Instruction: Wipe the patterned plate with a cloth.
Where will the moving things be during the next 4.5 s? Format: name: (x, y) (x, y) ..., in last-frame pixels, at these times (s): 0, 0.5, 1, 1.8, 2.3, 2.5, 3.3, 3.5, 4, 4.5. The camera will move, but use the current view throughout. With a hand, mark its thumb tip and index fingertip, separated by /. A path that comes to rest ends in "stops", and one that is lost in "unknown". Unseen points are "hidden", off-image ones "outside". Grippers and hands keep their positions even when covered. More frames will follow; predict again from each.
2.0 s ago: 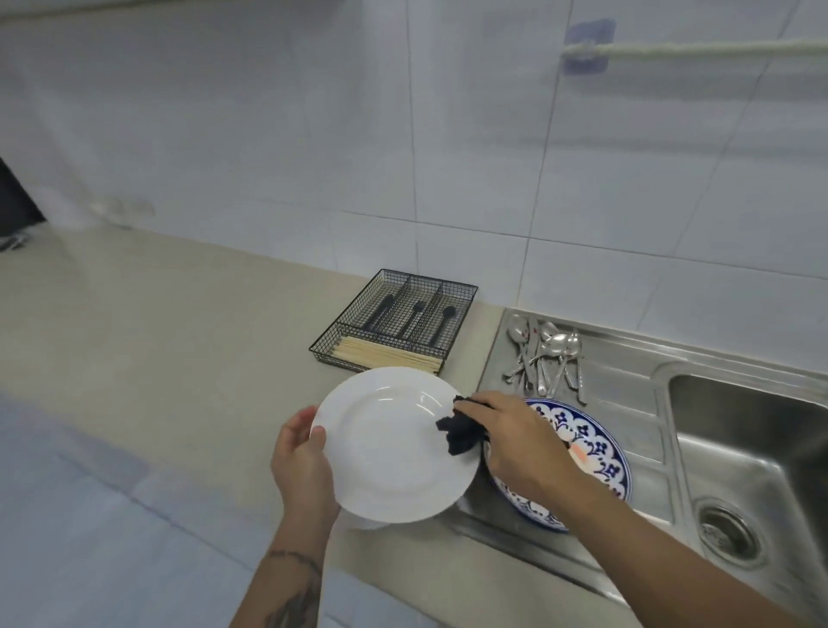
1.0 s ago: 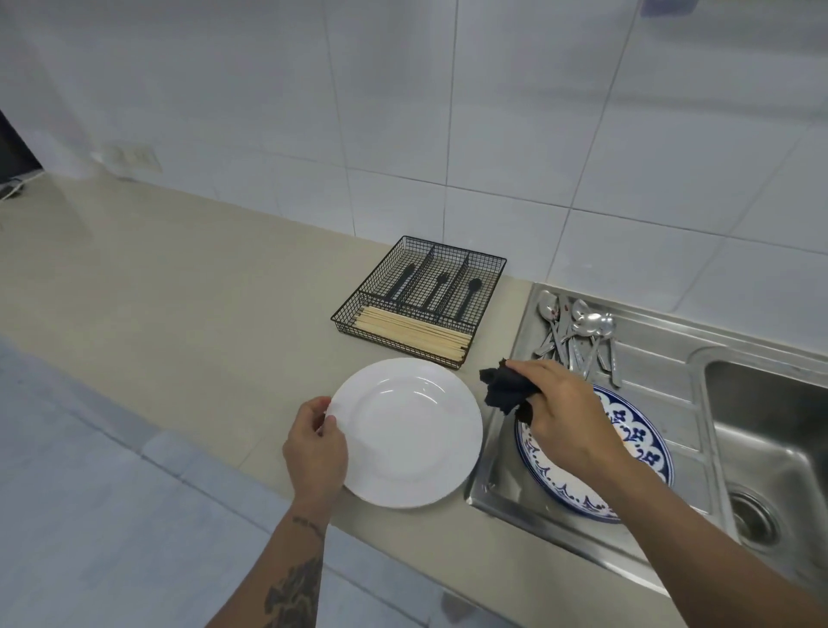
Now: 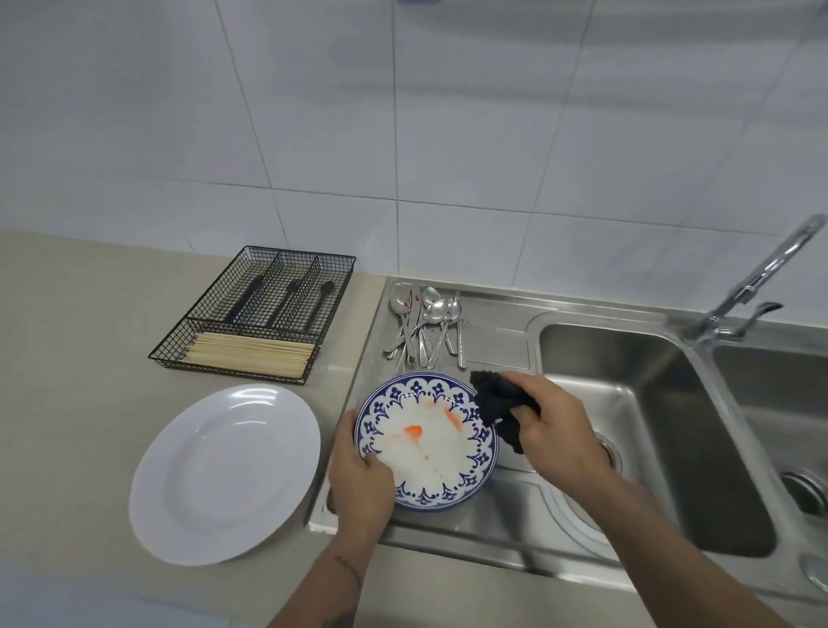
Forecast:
blue patterned plate: (426, 440) (422, 436) (487, 403) (651, 361) (667, 358) (675, 354) (645, 385) (629, 378) (624, 379) (600, 360)
black cloth: (502, 404) (522, 425) (582, 444) (661, 443) (667, 425) (666, 424) (659, 391) (649, 384) (642, 343) (612, 327)
left hand: (367, 458)/(351, 408) (360, 442)/(328, 390) (422, 396)/(418, 347) (609, 326)/(632, 292) (639, 326)/(667, 293) (656, 323)/(678, 289) (601, 352)/(619, 312) (580, 343)/(597, 306) (578, 327)/(596, 296) (555, 311)/(567, 284)
right hand: (520, 410)/(490, 376) (535, 431)/(514, 397) (594, 453)/(575, 418) (685, 470)/(662, 422) (686, 448)/(663, 406) (683, 444)/(662, 404) (686, 408)/(677, 362) (661, 413)/(659, 365) (634, 377)/(632, 323) (616, 361)/(616, 313)

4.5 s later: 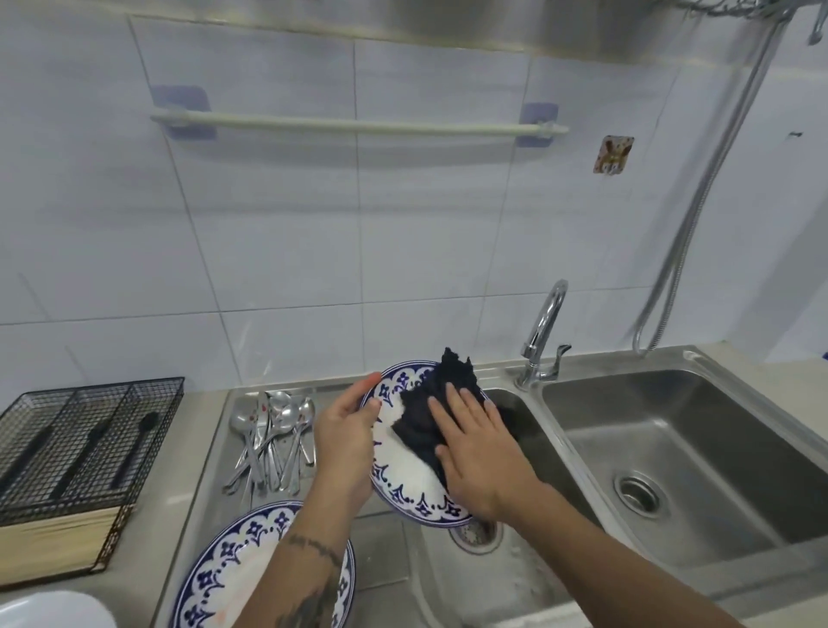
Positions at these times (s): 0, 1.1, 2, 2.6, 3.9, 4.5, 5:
blue patterned plate: (431, 443) (436, 446) (435, 438) (395, 405) (425, 441) (425, 413) (429, 432)
black cloth: (435, 408) (422, 396) (419, 396) (405, 449) (440, 398) (453, 357) (476, 379)
left hand: (379, 406)/(384, 377) (377, 407)/(382, 378) (374, 398)/(377, 370) (342, 390)/(331, 362) (396, 405)/(391, 377) (390, 390)/(388, 358) (400, 404)/(389, 337)
right hand: (442, 442)/(437, 393) (407, 436)/(408, 385) (396, 435)/(397, 382) (413, 477)/(398, 428) (481, 440)/(453, 382) (446, 385)/(459, 319) (474, 386)/(480, 337)

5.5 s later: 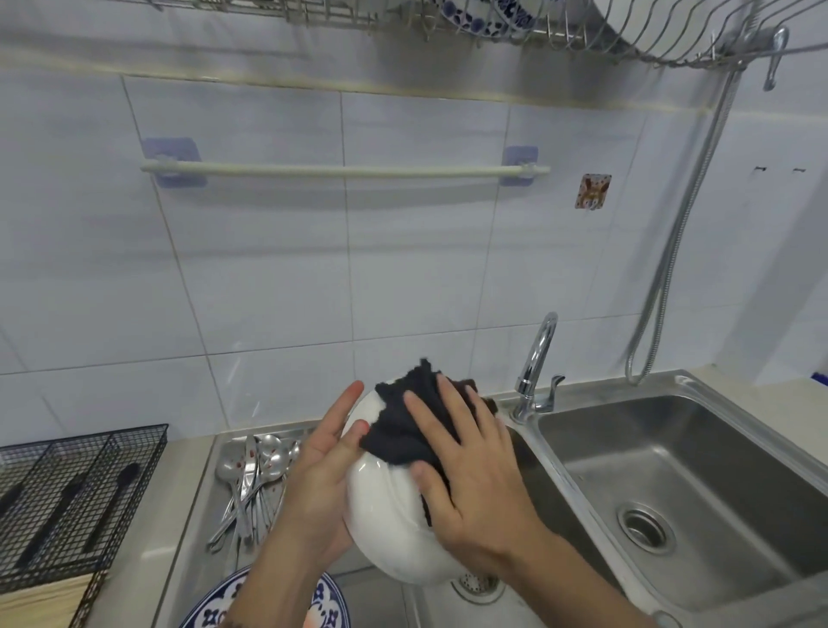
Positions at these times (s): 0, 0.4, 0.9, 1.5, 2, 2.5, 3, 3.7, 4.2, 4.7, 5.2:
blue patterned plate: (420, 486) (404, 462) (402, 468) (391, 468) (387, 482) (363, 462) (384, 464) outside outside outside outside
black cloth: (417, 418) (445, 427) (402, 391) (415, 395) (420, 412) (389, 470) (389, 546) outside outside outside outside
left hand: (373, 430)/(372, 383) (350, 417)/(338, 379) (355, 422)/(346, 381) (335, 428)/(334, 379) (355, 434)/(359, 372) (328, 470)/(356, 427) (331, 478)/(314, 412) outside outside outside outside
right hand: (419, 460)/(412, 390) (450, 452)/(449, 400) (412, 405)/(406, 359) (417, 388)/(406, 356) (416, 425)/(413, 367) (401, 496)/(393, 450) (425, 559)/(382, 522) outside outside outside outside

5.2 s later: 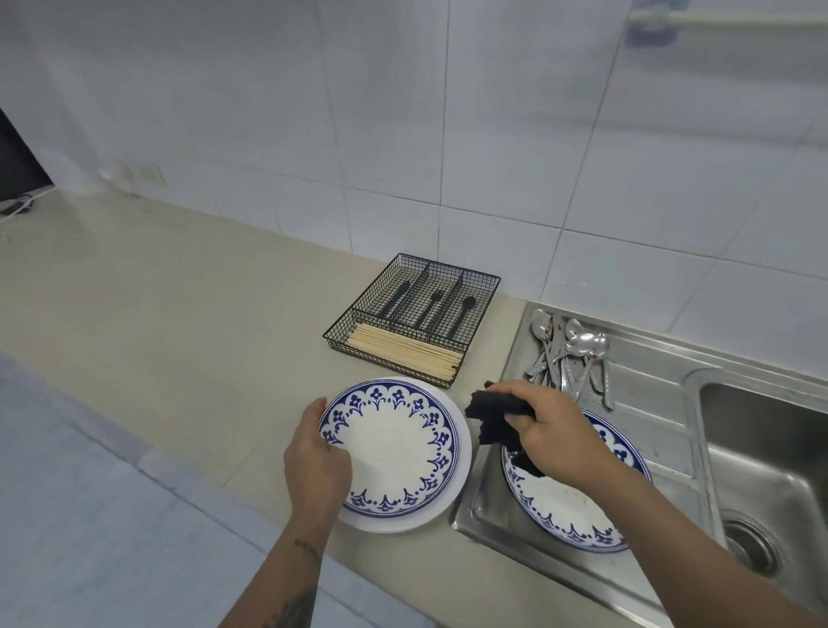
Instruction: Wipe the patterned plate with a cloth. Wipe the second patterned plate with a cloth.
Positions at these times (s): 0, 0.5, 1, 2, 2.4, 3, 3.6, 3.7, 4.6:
blue patterned plate: (389, 448) (411, 420) stops
blue patterned plate: (576, 482) (576, 482) (581, 478) (691, 461) (804, 454) outside outside outside outside
black cloth: (499, 417) (576, 417) (710, 467) outside outside outside outside outside outside
left hand: (323, 455)/(324, 400) (365, 423)/(367, 383) (539, 497)/(498, 450) (632, 454)/(615, 400) (750, 413)/(748, 367) outside outside outside (777, 399)/(775, 364)
right hand: (511, 415)/(481, 395) (586, 405)/(560, 384) (716, 453)/(688, 433) outside outside outside outside outside outside

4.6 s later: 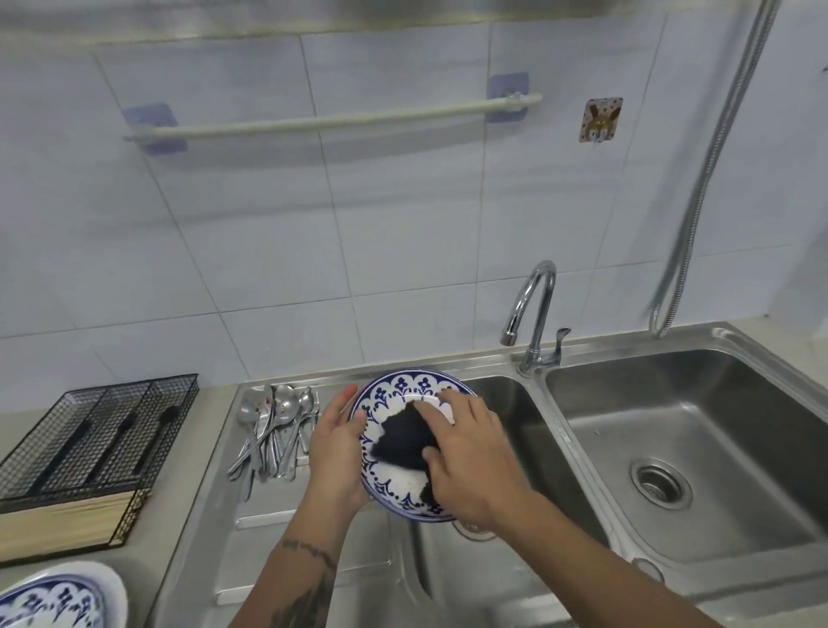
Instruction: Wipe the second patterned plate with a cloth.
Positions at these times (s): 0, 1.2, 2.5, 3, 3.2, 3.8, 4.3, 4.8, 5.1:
blue patterned plate: (417, 445) (369, 441) (361, 423) (354, 424) (359, 426) (376, 427) (386, 398) (382, 389) (390, 373)
black cloth: (408, 442) (399, 436) (359, 457) (381, 438) (397, 427) (395, 395) (434, 366) (439, 382) (404, 393)
left hand: (364, 418)/(360, 387) (321, 410)/(318, 385) (300, 414)/(303, 411) (325, 443)/(327, 393) (342, 433)/(347, 390) (354, 408)/(349, 362) (339, 380)/(332, 345) (330, 378)/(322, 350) (346, 363)/(349, 342)
right hand: (428, 445)/(419, 398) (394, 462)/(400, 421) (373, 476)/(363, 451) (398, 442)/(388, 426) (415, 429)/(398, 416) (424, 424)/(399, 380) (438, 391)/(444, 337) (444, 406)/(450, 354) (409, 454)/(394, 385)

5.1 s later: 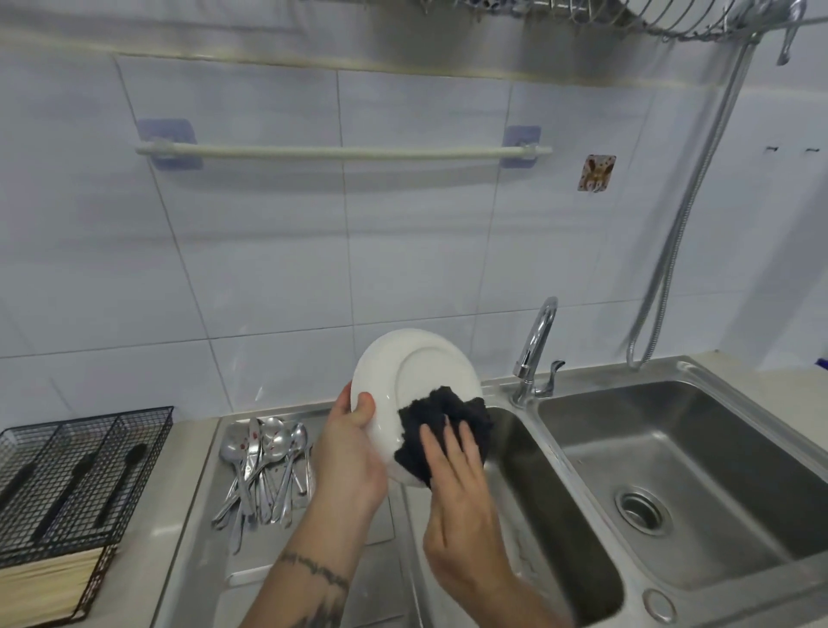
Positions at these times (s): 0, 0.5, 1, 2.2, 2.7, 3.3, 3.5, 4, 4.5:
blue patterned plate: (417, 407) (417, 438) (396, 412) (370, 485) (268, 552) outside outside outside outside
black cloth: (439, 429) (400, 388) (440, 428) (419, 518) (290, 533) outside outside outside outside
left hand: (371, 397)/(371, 375) (367, 416)/(355, 376) (347, 396)/(334, 374) (337, 496)/(310, 464) (174, 561)/(157, 521) outside outside outside outside
right hand: (445, 494)/(430, 421) (384, 427)/(366, 382) (428, 439)/(460, 393) (419, 537)/(404, 522) (276, 560)/(257, 510) outside outside outside/(104, 621) outside/(189, 613)

